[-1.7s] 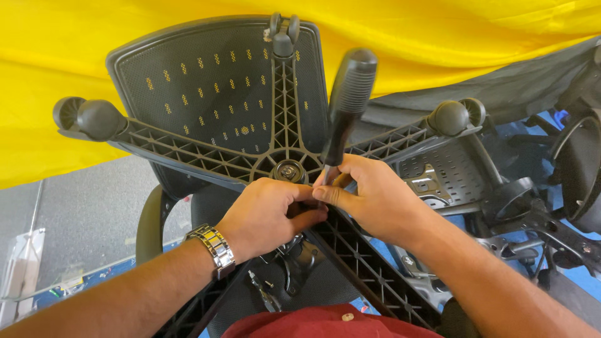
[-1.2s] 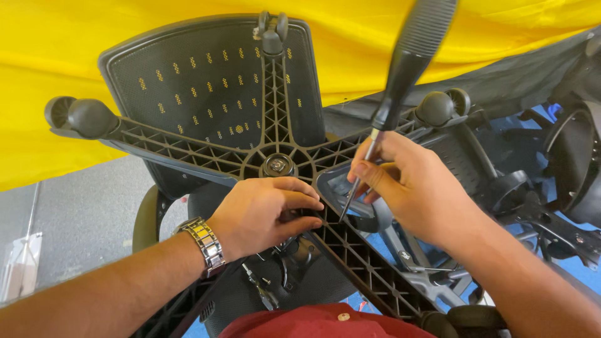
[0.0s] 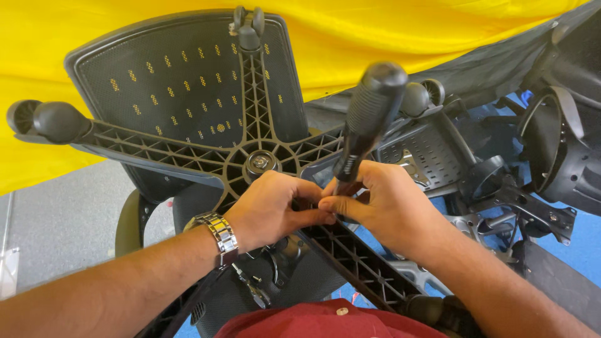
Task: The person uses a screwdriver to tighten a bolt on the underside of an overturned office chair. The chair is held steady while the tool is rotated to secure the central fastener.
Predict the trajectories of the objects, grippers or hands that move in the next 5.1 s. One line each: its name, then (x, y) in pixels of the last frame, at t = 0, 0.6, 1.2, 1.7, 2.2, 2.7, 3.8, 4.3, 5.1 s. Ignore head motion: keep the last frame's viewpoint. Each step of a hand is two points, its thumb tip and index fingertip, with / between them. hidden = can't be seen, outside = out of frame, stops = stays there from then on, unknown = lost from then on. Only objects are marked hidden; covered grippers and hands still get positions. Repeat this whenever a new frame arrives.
black-handled screwdriver: (360, 141) (362, 141) (355, 137) (361, 137) (362, 149) (359, 147) (354, 151) (353, 156) (341, 160)
left hand: (330, 221)/(329, 212) (327, 216)/(325, 212) (328, 214)/(332, 205) (325, 211)/(331, 200) (327, 216)/(332, 210) (324, 214)/(326, 212) (329, 223)/(329, 216) (328, 221)/(331, 216) (326, 228)/(323, 223)
right hand: (328, 204)/(330, 194) (327, 201)/(322, 194) (324, 191)/(318, 185) (328, 196)/(325, 190) (325, 203)/(322, 197) (322, 205)/(314, 196) (328, 208)/(321, 196) (323, 206)/(318, 197) (319, 213)/(326, 200)

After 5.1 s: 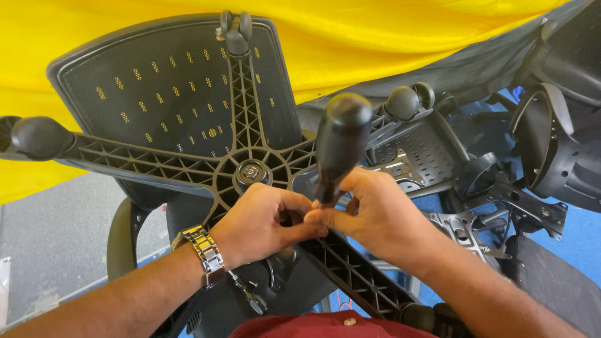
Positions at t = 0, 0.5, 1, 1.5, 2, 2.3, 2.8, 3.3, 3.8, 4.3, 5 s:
black-handled screwdriver: (334, 164) (344, 165) (335, 155) (327, 153) (338, 148) (341, 146) (355, 156) (325, 146) (329, 153) (333, 148) (323, 153)
left hand: (320, 233)/(317, 227) (321, 229)/(315, 228) (315, 230)/(317, 219) (313, 230)/(313, 219) (314, 231)/(315, 221) (317, 226)/(323, 218) (315, 228)/(311, 225) (311, 222)/(311, 217) (309, 227)/(306, 223) (316, 226)/(315, 220) (320, 231)/(314, 223)
right hand: (313, 219)/(319, 205) (317, 221)/(322, 216) (312, 211)/(311, 205) (311, 212)/(312, 201) (315, 209)/(317, 198) (313, 207)/(308, 200) (314, 213)/(309, 211) (312, 209)/(303, 201) (312, 212)/(306, 206) (313, 209)/(308, 202) (312, 215)/(317, 201)

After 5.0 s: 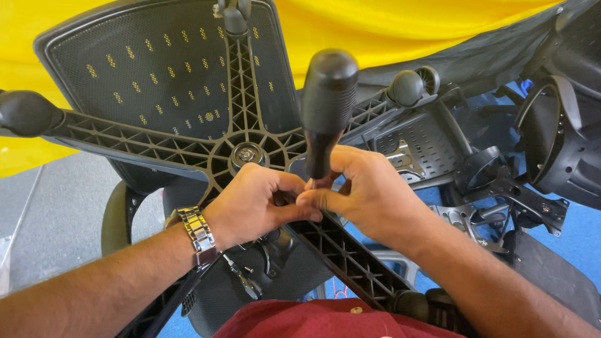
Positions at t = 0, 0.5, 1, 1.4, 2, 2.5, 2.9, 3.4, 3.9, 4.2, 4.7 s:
black-handled screwdriver: (322, 137) (323, 134) (326, 136) (327, 130) (333, 142) (329, 141) (317, 129) (324, 124) (328, 136) (331, 127) (337, 128)
right hand: (309, 201)/(314, 186) (309, 197)/(315, 185) (309, 200)/(316, 185) (315, 194)/(321, 186) (307, 203)/(318, 187) (305, 201)/(318, 187) (308, 189)/(313, 185) (305, 187)/(313, 175) (305, 197)/(317, 182) (308, 189)/(309, 185) (308, 191)/(306, 188)

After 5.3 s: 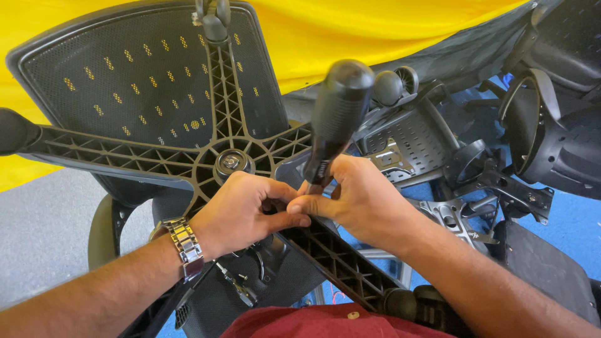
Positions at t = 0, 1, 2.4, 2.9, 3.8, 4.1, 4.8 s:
black-handled screwdriver: (328, 143) (324, 151) (322, 153) (327, 152) (308, 149) (301, 137) (305, 136)
right hand: (294, 208)/(306, 200) (292, 215)/(304, 191) (289, 218)/(299, 197) (296, 219)/(310, 207) (290, 211)/(302, 190) (292, 206)/(298, 193) (296, 201)/(289, 182)

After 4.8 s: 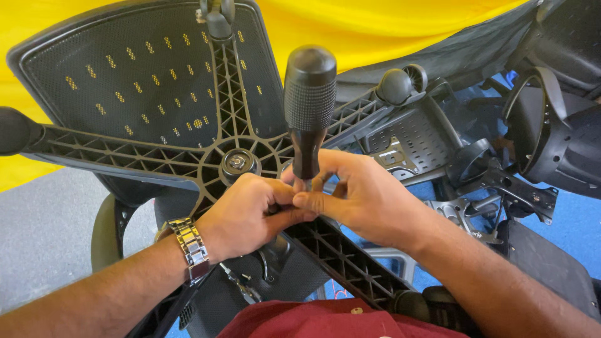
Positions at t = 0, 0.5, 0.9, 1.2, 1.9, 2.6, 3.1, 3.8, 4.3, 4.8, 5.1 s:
black-handled screwdriver: (307, 136) (316, 128) (303, 134) (313, 137) (302, 129) (313, 139) (325, 143) (311, 127) (317, 123) (312, 120) (323, 128)
left hand: (309, 219)/(309, 215) (309, 217)/(306, 216) (311, 217)/(308, 217) (308, 219)/(308, 215) (307, 219)/(315, 207) (306, 224)/(303, 218) (306, 227)/(306, 219) (312, 220)/(320, 205) (313, 217)/(321, 206) (315, 216)/(319, 205) (312, 217)/(311, 210)
right hand: (298, 201)/(291, 182) (300, 199)/(299, 192) (298, 205)/(300, 192) (296, 205)/(305, 191) (297, 195)/(292, 187) (297, 201)/(305, 192) (299, 205)/(311, 194) (304, 200)/(298, 194) (302, 196)/(300, 190) (299, 187)/(298, 185) (296, 198)/(311, 190)

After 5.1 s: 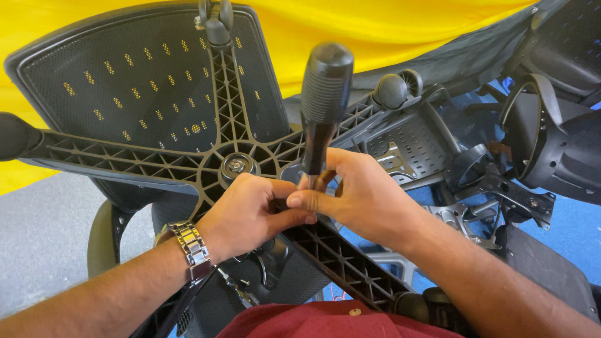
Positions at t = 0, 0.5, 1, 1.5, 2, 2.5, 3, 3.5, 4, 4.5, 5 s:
right hand: (293, 202)/(307, 194) (297, 200)/(307, 188) (297, 199)/(310, 188) (294, 192)/(302, 182) (295, 192)/(304, 184) (297, 195)/(301, 188) (297, 203)/(306, 194) (297, 206)/(300, 203) (299, 201)/(300, 194) (302, 199)/(305, 193) (296, 207)/(303, 198)

